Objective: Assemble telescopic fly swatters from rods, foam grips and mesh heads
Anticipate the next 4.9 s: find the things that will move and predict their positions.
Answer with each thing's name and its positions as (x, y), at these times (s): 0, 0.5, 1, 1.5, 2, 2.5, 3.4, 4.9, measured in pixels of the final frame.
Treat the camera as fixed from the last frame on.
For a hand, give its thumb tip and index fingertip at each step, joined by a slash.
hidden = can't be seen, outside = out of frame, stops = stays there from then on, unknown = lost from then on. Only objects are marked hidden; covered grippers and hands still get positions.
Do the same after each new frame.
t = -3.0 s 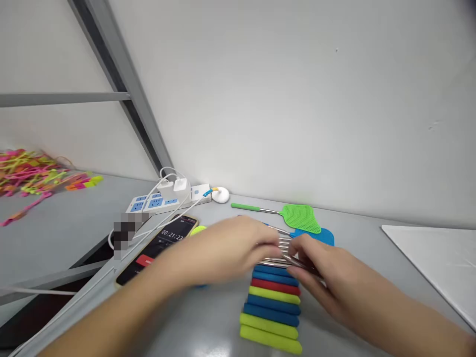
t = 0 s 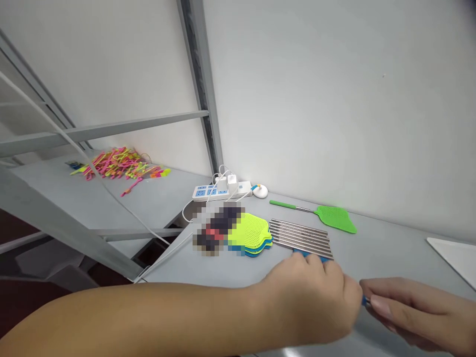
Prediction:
blue mesh swatter head: hidden outside outside outside outside outside outside (360, 299)
blue foam grip: (364, 299) (333, 335) (301, 331) (336, 348) (327, 313) (323, 312) (317, 312) (317, 312)
telescopic metal rod: hidden hidden hidden (385, 285) (377, 278) (382, 282) outside (419, 233)
left hand: (343, 291)/(337, 294) (290, 336)/(293, 337) (300, 335)/(293, 342) outside (310, 313)/(316, 316) (305, 307)/(308, 312) (293, 307)/(283, 270) (315, 309)/(301, 258)

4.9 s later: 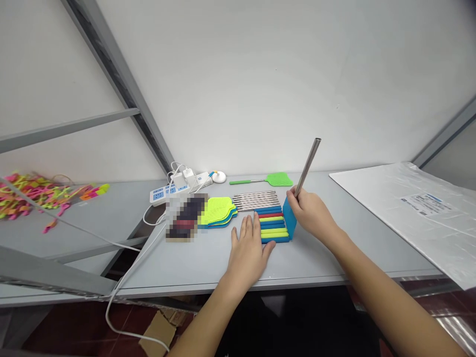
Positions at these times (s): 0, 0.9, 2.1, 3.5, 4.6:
blue mesh swatter head: (289, 218) (291, 231) (287, 310) (214, 205) (214, 210)
telescopic metal rod: (306, 169) (302, 176) (405, 316) (222, 216) (249, 211)
left hand: (272, 240)/(258, 215) (274, 245)/(258, 218) (274, 303)/(273, 286) (191, 247)/(189, 240) (229, 219)/(231, 213)
right hand: (289, 192)/(292, 203) (289, 200)/(291, 210) (331, 312)/(328, 307) (234, 203)/(230, 207) (263, 209)/(261, 208)

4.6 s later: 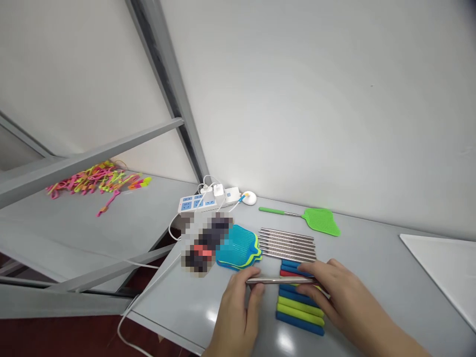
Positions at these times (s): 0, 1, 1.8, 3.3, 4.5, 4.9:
telescopic metal rod: (283, 281) (398, 340) (328, 334) hidden hidden hidden
green mesh swatter head: (321, 220) (321, 220) (321, 220) (326, 219) outside (390, 283)
metal rod with green foam grip: (280, 211) (280, 211) (280, 211) (277, 211) (386, 351) outside
left hand: (256, 287)/(258, 274) (338, 342)/outside (312, 319)/(317, 322) (279, 303)/(280, 319) (349, 334)/(325, 276) (340, 305)/(315, 259)
right hand: (303, 285)/(298, 277) (445, 335)/(414, 322) (341, 349)/(329, 348) (287, 217)/(284, 221) (396, 343)/(398, 348) (410, 340)/(401, 328)

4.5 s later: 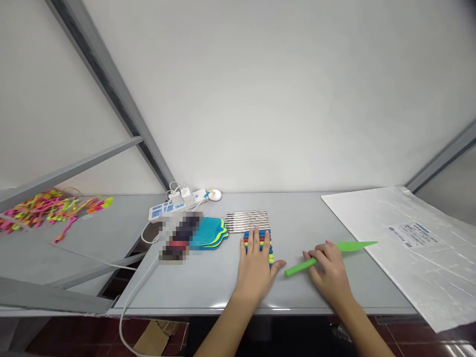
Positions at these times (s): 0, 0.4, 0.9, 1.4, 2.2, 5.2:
green mesh swatter head: (356, 245) (316, 228) (305, 211) (279, 211) (266, 208) (269, 209)
metal rod with green foam grip: (306, 264) (330, 274) (332, 262) (291, 176) (272, 175) (275, 173)
left hand: (284, 261)/(270, 233) (280, 247)/(266, 226) (278, 237)/(264, 219) (278, 235)/(264, 218) unknown
right hand: (308, 255)/(309, 257) (315, 250)/(314, 248) (312, 236)/(315, 235) (276, 180)/(286, 194) (259, 178)/(269, 192) (264, 187)/(271, 197)

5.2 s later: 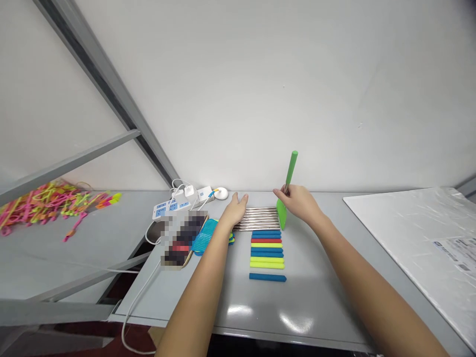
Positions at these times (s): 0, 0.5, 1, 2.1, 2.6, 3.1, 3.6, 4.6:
blue foam grip: (268, 278) (268, 278) (268, 278) (281, 283) (275, 279) (270, 277) stops
green mesh swatter head: (281, 213) (281, 215) (283, 217) (256, 201) (252, 210) (286, 213) (321, 316) outside
metal rod with green foam grip: (290, 173) (294, 174) (297, 175) (276, 184) (262, 184) (377, 219) (455, 325) outside
right hand: (276, 188)/(285, 200) (279, 191)/(284, 203) (281, 192)/(286, 205) (259, 195)/(261, 199) (252, 200)/(256, 205) (308, 207)/(302, 209) (362, 288)/(351, 296) (417, 345)/outside

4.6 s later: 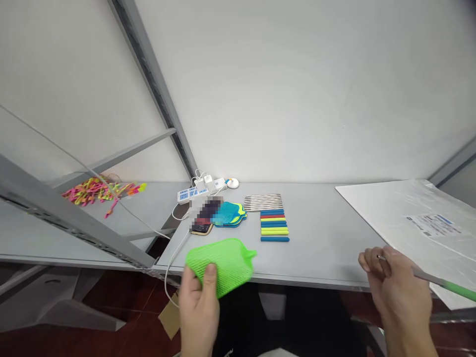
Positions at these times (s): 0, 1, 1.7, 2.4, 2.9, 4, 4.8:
blue mesh swatter head: (227, 212) (236, 211) (232, 211) (225, 225) hidden hidden hidden
green mesh swatter head: (221, 266) (293, 223) (274, 206) (226, 215) stops
metal rod with green foam grip: (439, 282) (328, 208) (306, 197) (229, 220) (252, 226) hidden (286, 228)
left hand: (220, 261)/(212, 247) (237, 206)/(238, 201) (225, 209)/(226, 202) (204, 232)/(207, 230) (238, 219)/(241, 223) (289, 259)/(286, 270) (275, 228)/(275, 234)
right hand: (368, 246)/(381, 275) (308, 224)/(307, 228) (292, 209)/(289, 212) (245, 210)/(232, 211) (260, 224)/(259, 224) (308, 259)/(309, 266) (287, 225)/(297, 240)

